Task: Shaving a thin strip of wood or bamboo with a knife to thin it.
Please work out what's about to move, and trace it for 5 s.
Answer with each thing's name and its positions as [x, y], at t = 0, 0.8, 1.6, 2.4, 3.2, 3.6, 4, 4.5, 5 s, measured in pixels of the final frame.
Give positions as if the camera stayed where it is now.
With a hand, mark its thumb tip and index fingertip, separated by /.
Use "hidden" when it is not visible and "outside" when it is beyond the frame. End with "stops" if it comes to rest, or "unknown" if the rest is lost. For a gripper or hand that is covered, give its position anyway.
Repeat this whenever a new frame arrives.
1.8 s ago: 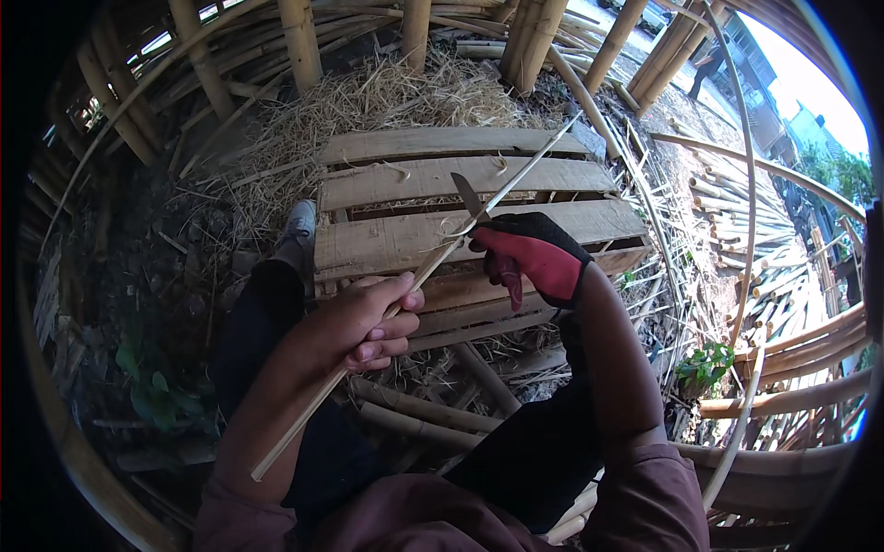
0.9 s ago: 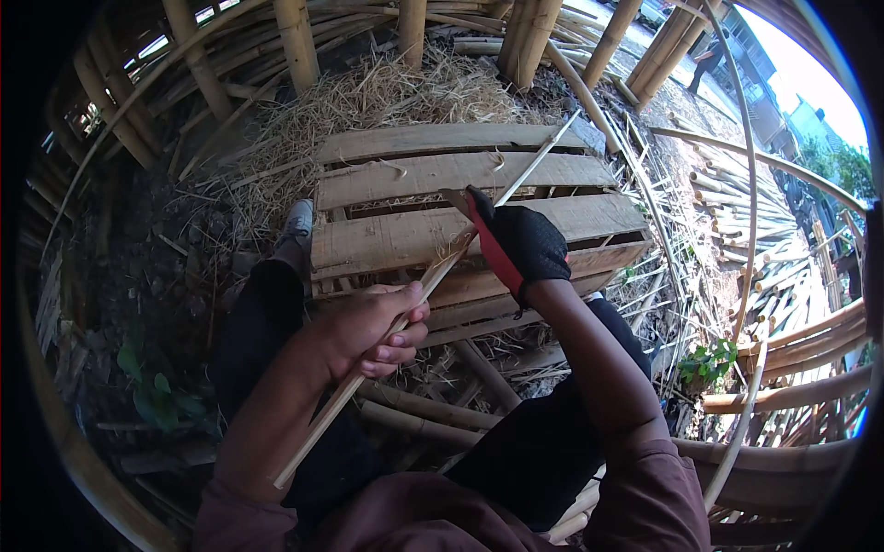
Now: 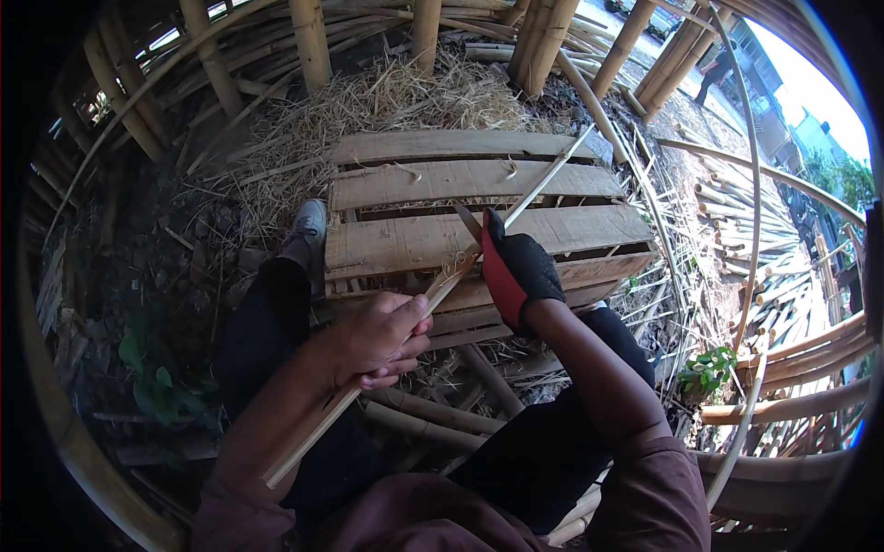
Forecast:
long thin bamboo strip: [450, 277] [454, 272] [448, 279] [456, 263] [457, 265] [465, 262] [405, 219] [375, 222] [394, 216]
small steel knife: [478, 232] [480, 221] [473, 228] [478, 223] [477, 223] [490, 232] [549, 285] [561, 229] [570, 219]
left hand: [427, 295]/[417, 331] [432, 285]/[423, 320] [427, 295]/[418, 332] [432, 283]/[420, 323] [432, 291]/[418, 329] [433, 284]/[420, 326] [381, 242]/[381, 282] [361, 234]/[366, 261] [374, 231]/[379, 256]
right hand: [490, 215]/[491, 253] [489, 210]/[482, 234] [476, 210]/[474, 266] [483, 225]/[483, 240] [487, 211]/[499, 277] [511, 221]/[523, 296] [533, 252]/[549, 280] [550, 233]/[568, 233] [575, 199]/[580, 215]

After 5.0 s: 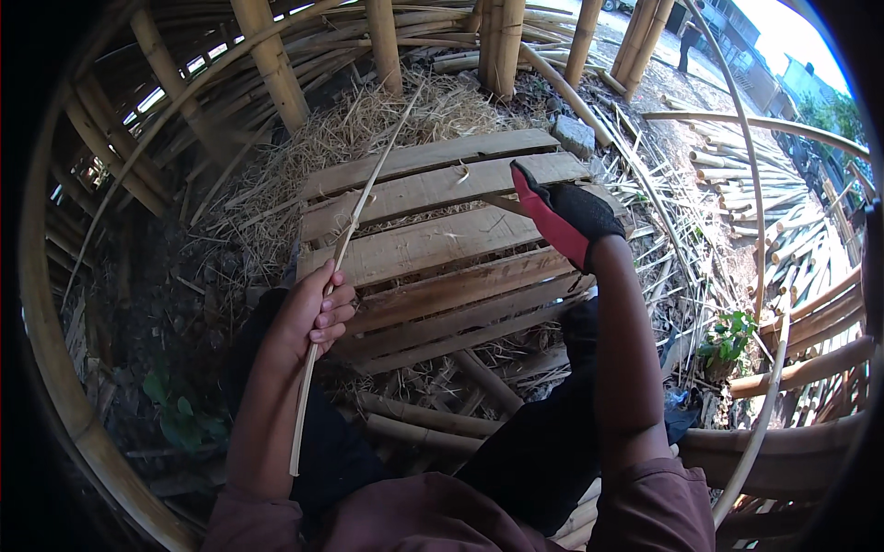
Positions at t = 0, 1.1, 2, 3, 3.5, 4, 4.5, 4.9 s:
long thin bamboo strip: [347, 239] [319, 243] [250, 253] [252, 245] [257, 248] [267, 247] [278, 246] [277, 244]
small steel knife: [522, 210] [465, 245] [454, 267] [386, 174] [361, 273] [411, 269] [378, 233] [576, 212]
left hand: [332, 255]/[338, 276] [314, 242]/[319, 264] [245, 261]/[250, 287] [253, 252]/[258, 269] [255, 256]/[262, 275] [263, 255]/[269, 276] [278, 250]/[283, 270] [272, 247]/[278, 269]
right hand: [519, 189]/[537, 204] [459, 266]/[472, 252] [448, 281]/[483, 274] [394, 182]/[392, 168] [413, 261]/[368, 249] [465, 272]/[428, 247] [423, 255]/[394, 228] [577, 237]/[567, 213]

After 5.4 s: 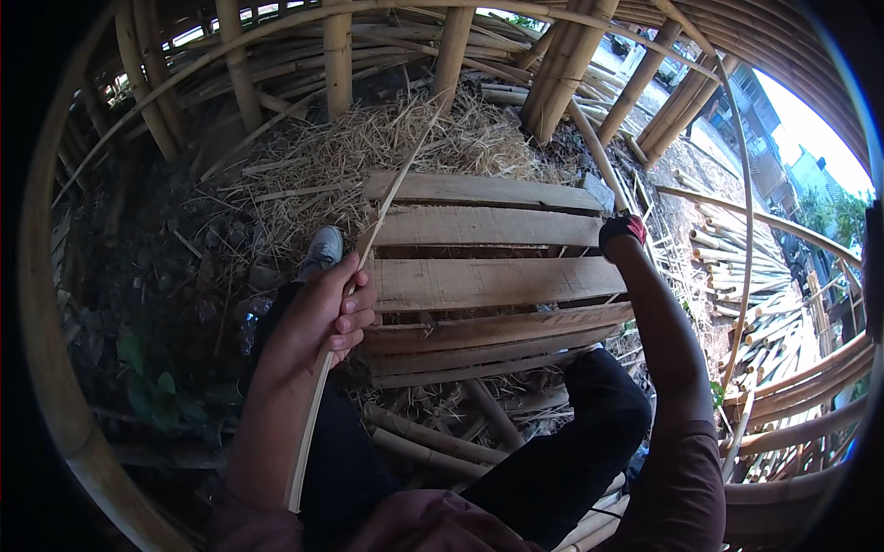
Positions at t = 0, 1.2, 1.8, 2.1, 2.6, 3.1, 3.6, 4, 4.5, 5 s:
long thin bamboo strip: [366, 246] [343, 250] [373, 257] [426, 279] [461, 309] [432, 311] [417, 346] [435, 344] [429, 351] [419, 351]
small steel knife: [608, 221] [487, 165] [539, 226] [658, 245] [558, 231] [497, 251] [465, 268] [535, 240] [530, 245] [521, 242]
left hand: [346, 254]/[352, 283] [343, 252]/[361, 275] [360, 257]/[383, 285] [402, 283]/[426, 317] [428, 319]/[428, 350] [380, 317]/[383, 364] [430, 312]/[449, 341] [441, 315]/[449, 346] [438, 318]/[444, 349] [442, 316]/[450, 337]
right hand: [588, 232]/[582, 212] [498, 176]/[499, 170] [550, 252]/[547, 234] [654, 251]/[649, 235] [554, 237]/[556, 248] [505, 268]/[509, 249] [492, 281]/[488, 259] [554, 214]/[551, 248] [544, 233]/[544, 258] [552, 228]/[551, 248]

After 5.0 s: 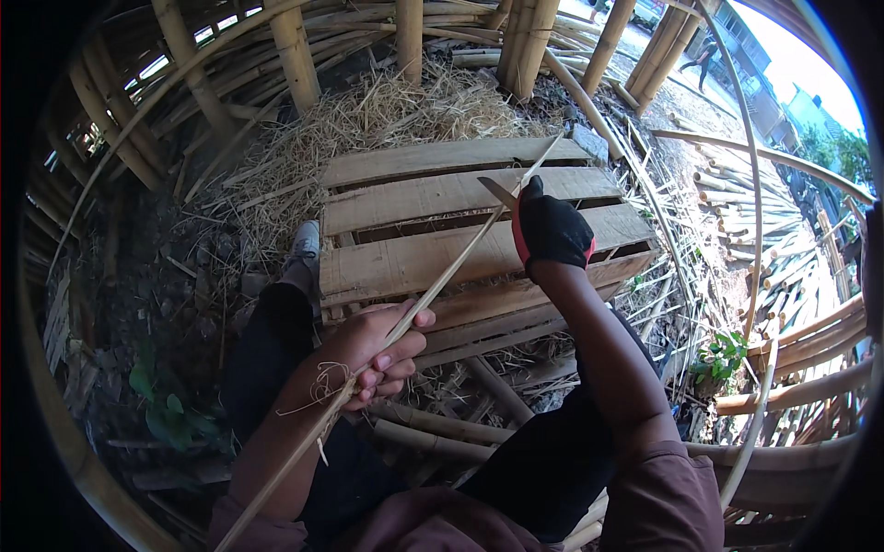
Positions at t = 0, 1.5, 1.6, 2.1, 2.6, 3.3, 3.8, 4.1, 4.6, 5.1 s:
long thin bamboo strip: [392, 338] [382, 336] [373, 344] [385, 344] [383, 340] [387, 334] [382, 325] [376, 334] stops
small steel knife: [511, 203] [488, 206] [453, 228] [482, 213] [462, 225] [476, 215] [485, 207] [495, 201] [500, 190] [502, 183]
left hand: [415, 297]/[425, 320] [401, 295]/[409, 323] [410, 297]/[419, 326] [398, 302]/[406, 336] [395, 298]/[405, 329] [405, 291]/[418, 315] [403, 300]/[411, 312] [395, 313]/[403, 316] [386, 319]/[392, 328] [389, 316]/[395, 323]
right hand: [543, 182]/[548, 206] [501, 191]/[511, 213] [511, 192]/[520, 216] [511, 180]/[519, 220] [492, 191]/[506, 219] [497, 196]/[506, 215] [513, 190]/[518, 220] [517, 178]/[522, 212] [518, 175]/[524, 203] [506, 179]/[517, 198]

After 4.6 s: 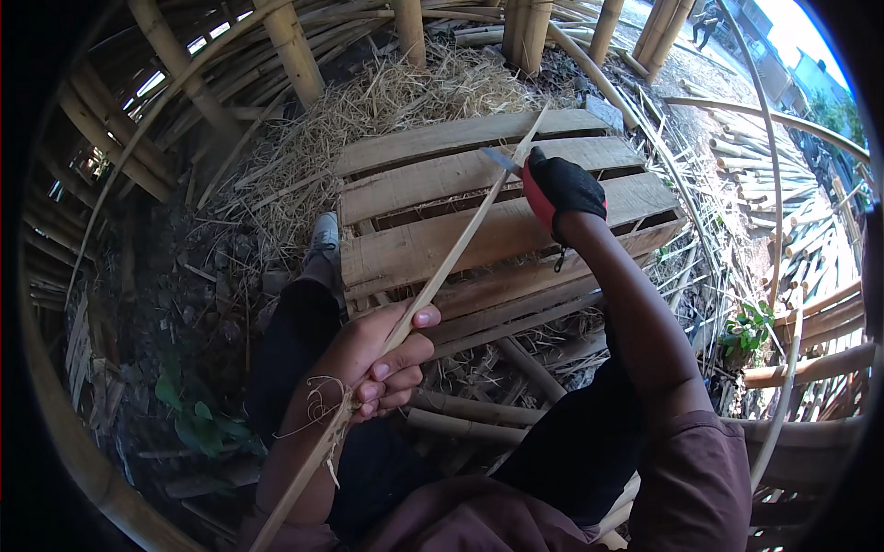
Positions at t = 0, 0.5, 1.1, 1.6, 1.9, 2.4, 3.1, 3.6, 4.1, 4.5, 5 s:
long thin bamboo strip: [401, 331] [401, 327] [399, 323] [400, 319] [396, 318] [417, 310] [462, 301] [460, 308] [482, 300] stops
small steel knife: [517, 168] [518, 161] [482, 190] [488, 187] [480, 198] [472, 243] [531, 198] [538, 205] [516, 245] [485, 286] [523, 233]
left hand: [413, 308]/[420, 317] [415, 305]/[422, 312] [413, 306]/[421, 309] [415, 302]/[424, 304] [414, 302]/[424, 304] [425, 292]/[438, 307] [433, 292]/[452, 326] [442, 299]/[461, 328] [462, 290]/[478, 323] [468, 293]/[482, 324] [463, 303]/[483, 322]
right hand: [534, 151]/[541, 180] [522, 156]/[534, 175] [490, 181]/[503, 185] [489, 186]/[504, 187] [492, 195]/[501, 193] [491, 209]/[484, 187] [550, 160]/[558, 191] [563, 176]/[572, 222] [537, 227]/[547, 257] [524, 258]/[525, 230] [529, 244]/[524, 200]

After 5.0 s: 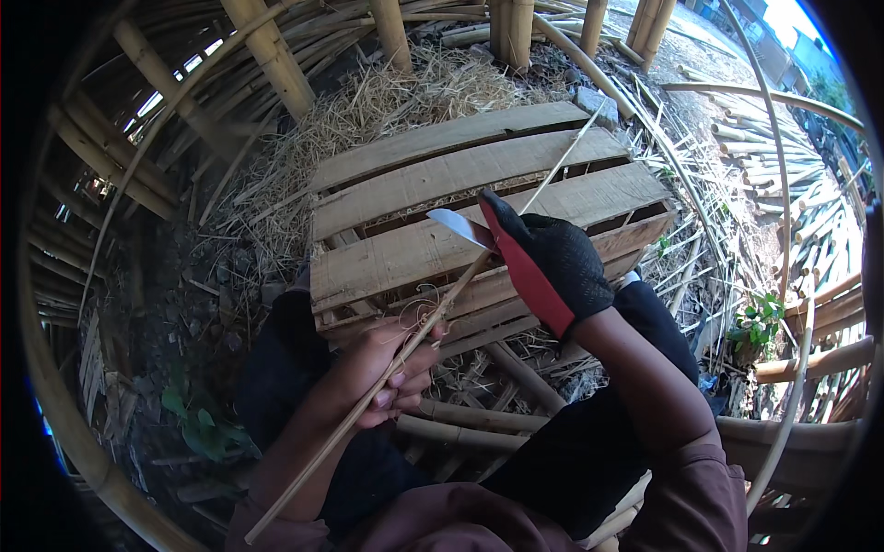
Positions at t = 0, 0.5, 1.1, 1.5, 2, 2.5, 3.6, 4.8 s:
long thin bamboo strip: [442, 308] [434, 317] [429, 304] [425, 304] [451, 294] [449, 286] [435, 301] hidden
small steel knife: [485, 239] [455, 297] [612, 157] [498, 255] [511, 227] [506, 224] [493, 234] hidden
left hand: [421, 314]/[440, 333] [415, 308]/[444, 332] [402, 300]/[432, 327] [399, 300]/[429, 325] [357, 281]/[383, 305] [400, 330]/[421, 332] [433, 322]/[445, 322] [450, 321]/[443, 322]
right hand: [489, 251]/[486, 204] [449, 320]/[443, 279] [559, 204]/[528, 216] [491, 296]/[467, 240] [507, 246]/[499, 214] [504, 237]/[496, 208] [506, 244]/[493, 218] unknown

